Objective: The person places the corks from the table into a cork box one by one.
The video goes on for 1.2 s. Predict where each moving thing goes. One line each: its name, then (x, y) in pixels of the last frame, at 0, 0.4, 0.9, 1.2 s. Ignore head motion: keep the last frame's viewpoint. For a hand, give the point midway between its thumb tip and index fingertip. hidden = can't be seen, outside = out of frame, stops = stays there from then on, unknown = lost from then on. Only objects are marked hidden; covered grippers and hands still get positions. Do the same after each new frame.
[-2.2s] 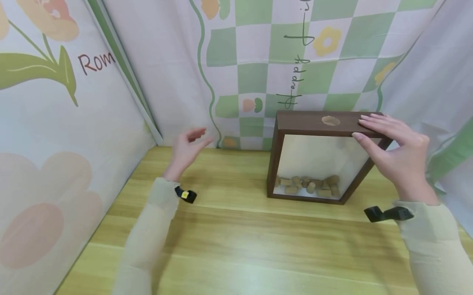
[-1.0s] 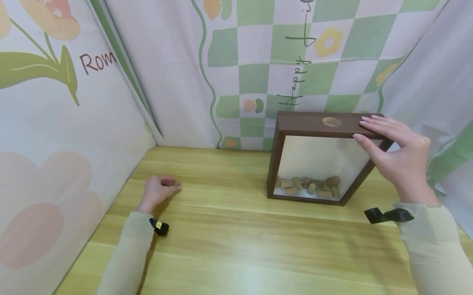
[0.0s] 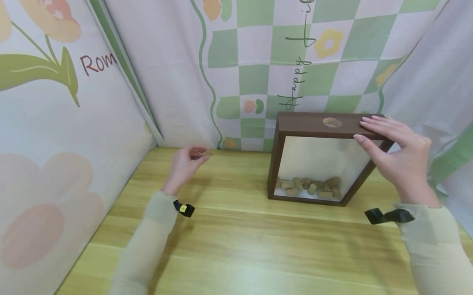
tan wine cork: (207, 153) (232, 138) (266, 108) (293, 97)
left hand: (218, 153) (245, 138) (274, 109) (298, 96)

